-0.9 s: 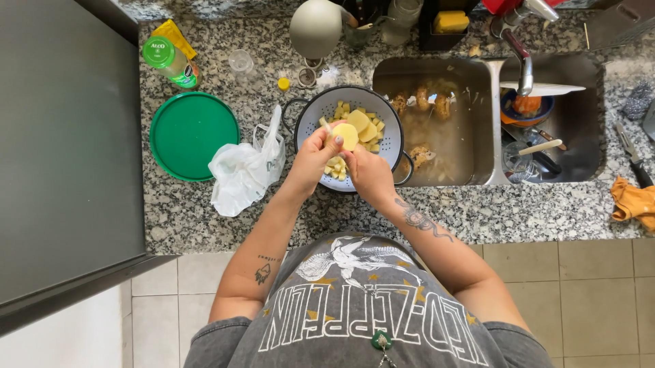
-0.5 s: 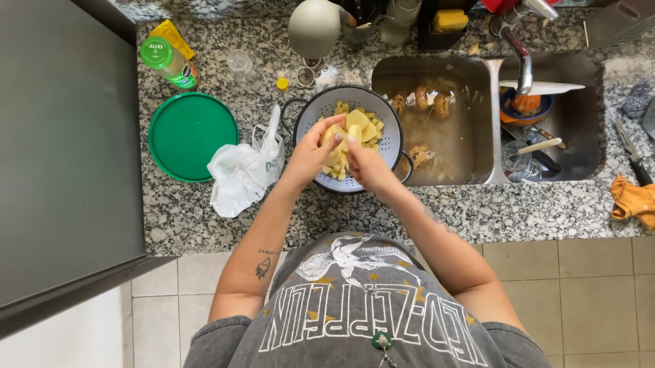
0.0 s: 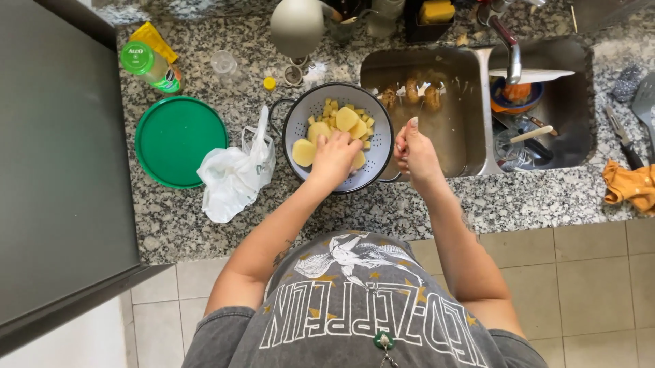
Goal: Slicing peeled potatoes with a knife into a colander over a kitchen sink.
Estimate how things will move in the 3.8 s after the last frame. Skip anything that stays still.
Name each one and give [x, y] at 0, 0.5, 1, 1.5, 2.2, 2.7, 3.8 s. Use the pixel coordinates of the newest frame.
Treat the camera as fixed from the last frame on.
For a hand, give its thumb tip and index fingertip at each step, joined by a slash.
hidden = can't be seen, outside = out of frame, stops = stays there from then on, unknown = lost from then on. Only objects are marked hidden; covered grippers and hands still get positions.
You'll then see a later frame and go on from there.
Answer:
small paring knife: [411, 131] [343, 134] [341, 123] [334, 127] [332, 130] [364, 135] [341, 117]
peeled potato slice: [356, 159] [343, 146] [342, 143] [342, 139] [342, 139] [335, 128] [342, 136]
left hand: [352, 171]/[357, 148] [344, 150]/[338, 128] [340, 137]/[340, 133] [339, 135]/[337, 130] [339, 131]/[349, 118] [334, 133]/[332, 121] [336, 141]/[336, 136]
right hand: [415, 116]/[398, 148] [348, 151]/[361, 167] [346, 143]/[359, 159] [342, 143]/[348, 159] [334, 144]/[349, 162] [375, 115]/[365, 152] [345, 142]/[339, 145]

